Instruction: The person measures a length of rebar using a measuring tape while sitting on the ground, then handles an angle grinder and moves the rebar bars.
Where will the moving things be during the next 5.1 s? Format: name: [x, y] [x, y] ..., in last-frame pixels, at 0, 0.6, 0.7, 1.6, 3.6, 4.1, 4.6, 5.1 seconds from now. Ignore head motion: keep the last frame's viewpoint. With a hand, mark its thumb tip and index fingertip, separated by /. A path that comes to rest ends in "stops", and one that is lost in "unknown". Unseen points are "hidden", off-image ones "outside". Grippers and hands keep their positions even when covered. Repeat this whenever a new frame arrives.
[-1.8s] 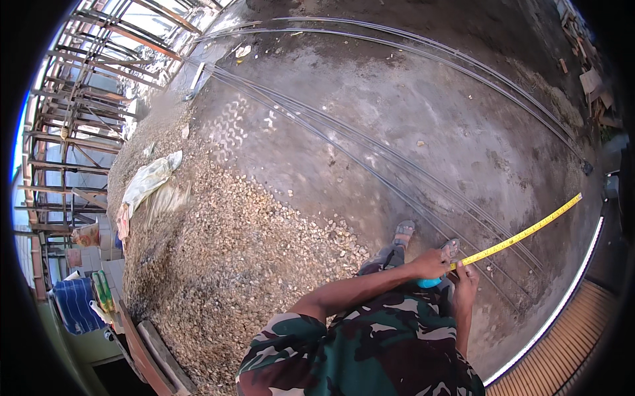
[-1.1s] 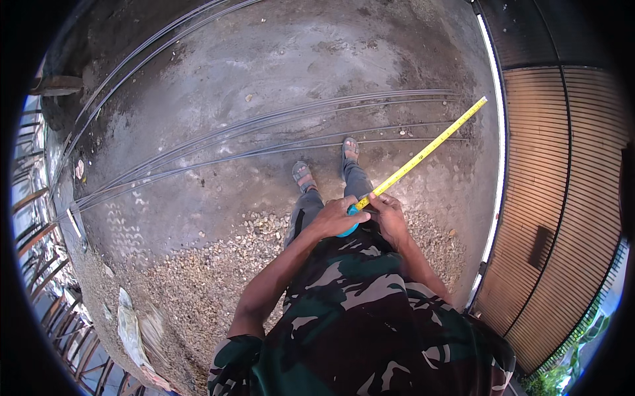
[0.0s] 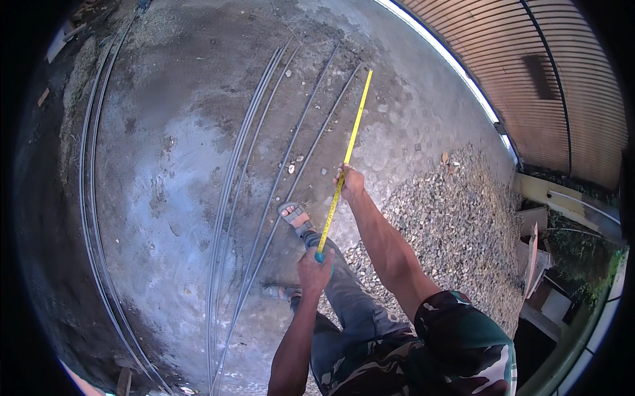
turquoise tape measure with yellow blade: [319, 256] [335, 202] [334, 202] [333, 206] [282, 323] [262, 381] outside outside
left hand: [333, 250]/[320, 254] [347, 191]/[332, 198] [345, 191]/[330, 198] [344, 196]/[329, 203] [290, 322]/[281, 318] [267, 383]/[262, 380] outside outside
right hand: [345, 162]/[339, 165] [349, 142]/[344, 143] [347, 142]/[342, 143] [345, 145]/[341, 147] [320, 232]/[322, 230] [329, 312]/[331, 305] [317, 338]/[314, 334] [264, 386]/[266, 383]

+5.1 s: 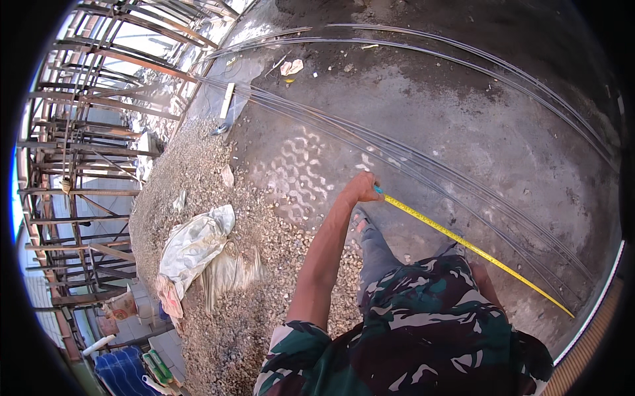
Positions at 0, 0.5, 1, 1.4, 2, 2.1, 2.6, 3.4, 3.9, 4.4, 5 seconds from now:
turquoise tape measure with yellow blade: [378, 190] [295, 135] [252, 101] [259, 100] [259, 93] [253, 94] [229, 89] [245, 90] [253, 89] [250, 87] [246, 84]
left hand: [379, 200]/[375, 187] [294, 141]/[296, 134] [251, 105]/[255, 101] [258, 103]/[262, 100] [257, 96]/[262, 93] [250, 96]/[256, 94] [225, 93]/[231, 89] [242, 92]/[247, 88] [251, 91]/[253, 88] [248, 89]/[251, 85] [244, 86]/[245, 83]
right hand: [466, 264]/[465, 266] [377, 235]/[378, 235] [300, 163]/[307, 166] [255, 177]/[264, 183] [265, 189]/[269, 192] [269, 176]/[274, 180] [241, 136]/[248, 139] [231, 96]/[235, 94] [231, 104]/[234, 101] stops

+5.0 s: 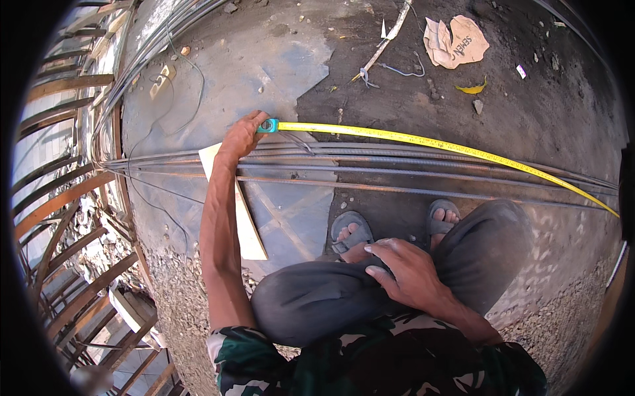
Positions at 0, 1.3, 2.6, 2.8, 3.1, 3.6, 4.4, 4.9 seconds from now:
turquoise tape measure with yellow blade: [268, 126] [218, 131] [218, 130] [219, 130] [219, 129] [210, 131] [204, 130] [202, 128]
left hand: [263, 135]/[266, 122] [214, 137]/[215, 126] [213, 136]/[213, 126] [214, 135]/[214, 127] [212, 133]/[213, 126] [203, 135]/[206, 128] [197, 135]/[199, 127] [195, 134]/[197, 125]
right hand: [372, 272]/[373, 249] [364, 244]/[365, 225] [375, 229]/[376, 211] [378, 229]/[379, 212] [383, 228]/[385, 211] [389, 227]/[390, 212] [365, 191]/[368, 173] [373, 181]/[377, 162]

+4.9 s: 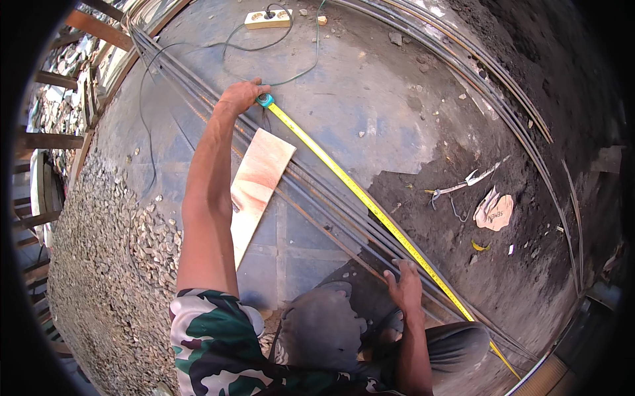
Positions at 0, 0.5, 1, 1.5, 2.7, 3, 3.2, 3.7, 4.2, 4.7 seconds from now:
turquoise tape measure with yellow blade: [265, 100] [263, 100] [265, 97] [267, 98] [254, 94] [253, 89] stops
left hand: [253, 98]/[264, 93] [251, 98]/[263, 92] [252, 98]/[266, 89] [254, 97]/[266, 90] [246, 95]/[262, 85] [242, 91]/[260, 82] stops
right hand: [388, 274]/[397, 261] [373, 282]/[382, 266] [376, 281]/[386, 265] [376, 280]/[385, 265] [375, 275]/[385, 262] [377, 272]/[390, 260] [383, 274]/[397, 264] [397, 276]/[408, 273] [397, 275]/[410, 267] [397, 275]/[410, 268]

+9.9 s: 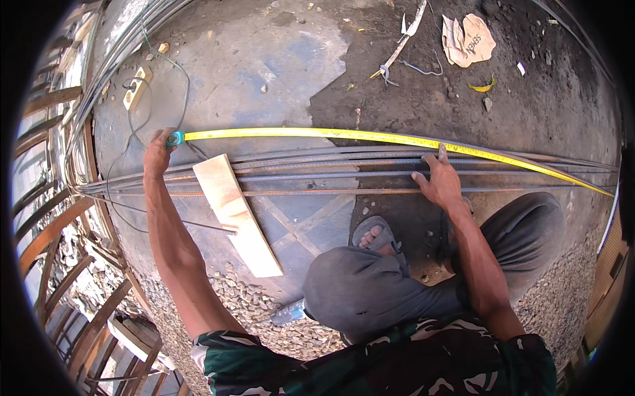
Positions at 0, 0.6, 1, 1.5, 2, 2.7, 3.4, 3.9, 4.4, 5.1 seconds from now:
turquoise tape measure with yellow blade: [176, 139] [177, 139] [178, 138] [179, 138] [181, 139] [185, 135] [162, 136] [185, 142] [489, 146] [515, 169]
left hand: [174, 146]/[174, 130] [174, 146]/[175, 130] [175, 146]/[176, 129] [176, 147]/[177, 130] [179, 147]/[180, 130] [180, 144]/[182, 129] [166, 139]/[166, 124] [172, 145]/[176, 121] [487, 172]/[514, 146] [522, 190]/[532, 172]

